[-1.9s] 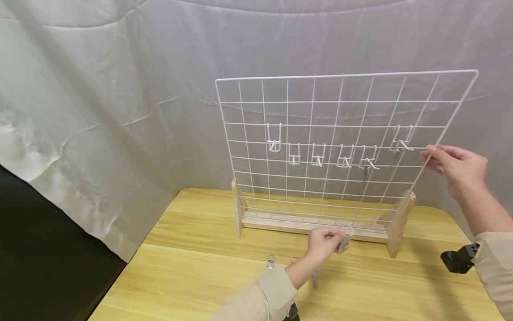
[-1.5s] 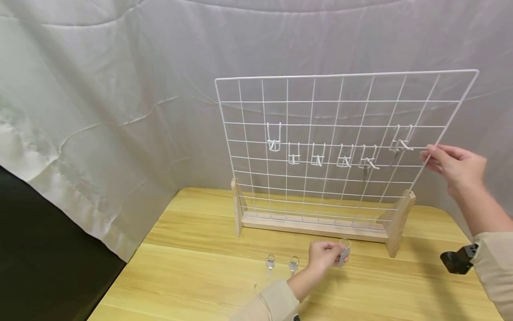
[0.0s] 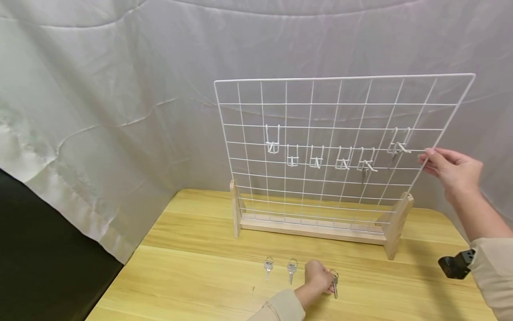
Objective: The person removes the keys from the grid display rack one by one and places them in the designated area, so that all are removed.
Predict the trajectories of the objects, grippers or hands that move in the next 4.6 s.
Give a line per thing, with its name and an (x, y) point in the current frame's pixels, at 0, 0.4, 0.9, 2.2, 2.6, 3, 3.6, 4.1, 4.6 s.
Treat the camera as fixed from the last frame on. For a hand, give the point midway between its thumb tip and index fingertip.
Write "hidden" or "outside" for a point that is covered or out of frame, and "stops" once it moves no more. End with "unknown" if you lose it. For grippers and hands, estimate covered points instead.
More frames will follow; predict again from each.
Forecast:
left hand: (335, 278) (333, 279) (332, 279) (314, 232) (296, 211) (274, 189) (238, 163) (234, 158) (235, 158)
right hand: (429, 150) (429, 149) (429, 149) (429, 150) (429, 150) (429, 150) (428, 150) (430, 155) (427, 167)

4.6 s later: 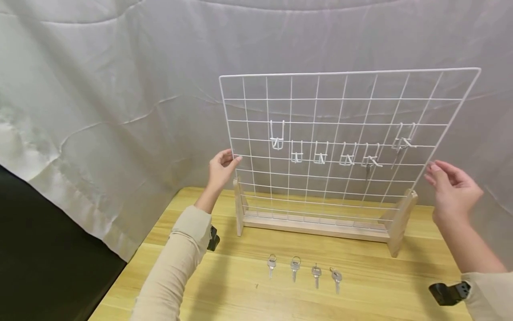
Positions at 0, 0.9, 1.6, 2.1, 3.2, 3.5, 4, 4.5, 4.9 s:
silver key with ring: (369, 169) (369, 169) (368, 173) (365, 173) (372, 181) (376, 182) (378, 180) (381, 183) (379, 200)
right hand: (432, 163) (375, 173) (371, 166) (370, 165) (375, 171) (380, 172) (382, 175) (385, 177) (380, 191)

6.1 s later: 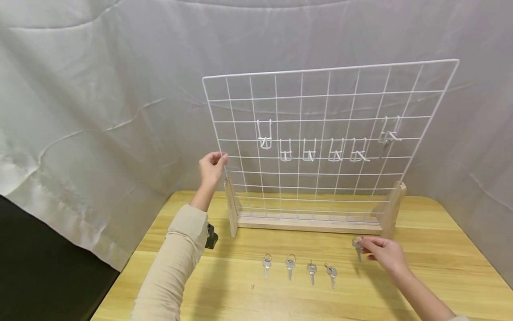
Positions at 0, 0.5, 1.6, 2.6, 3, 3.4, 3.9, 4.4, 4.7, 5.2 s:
silver key with ring: (358, 247) (352, 267) (349, 272) stops
right hand: (358, 241) (354, 260) (355, 266) (362, 234) (376, 210) (387, 187) (399, 153) (394, 144) stops

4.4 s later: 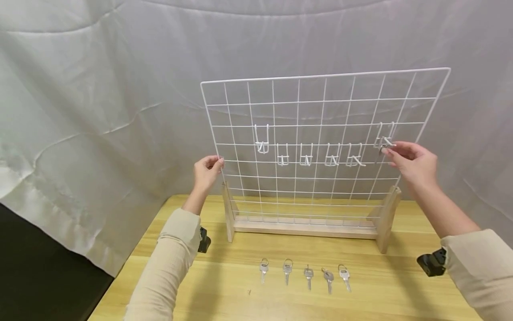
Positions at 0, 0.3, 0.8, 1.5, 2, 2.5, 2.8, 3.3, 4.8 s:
silver key with ring: (382, 152) (381, 152) (381, 151) (383, 151) (388, 152) (391, 156) (392, 160) (389, 166) (369, 237)
right hand: (389, 148) (385, 146) (385, 146) (388, 145) (395, 142) (397, 146) (398, 151) (396, 157) (372, 229)

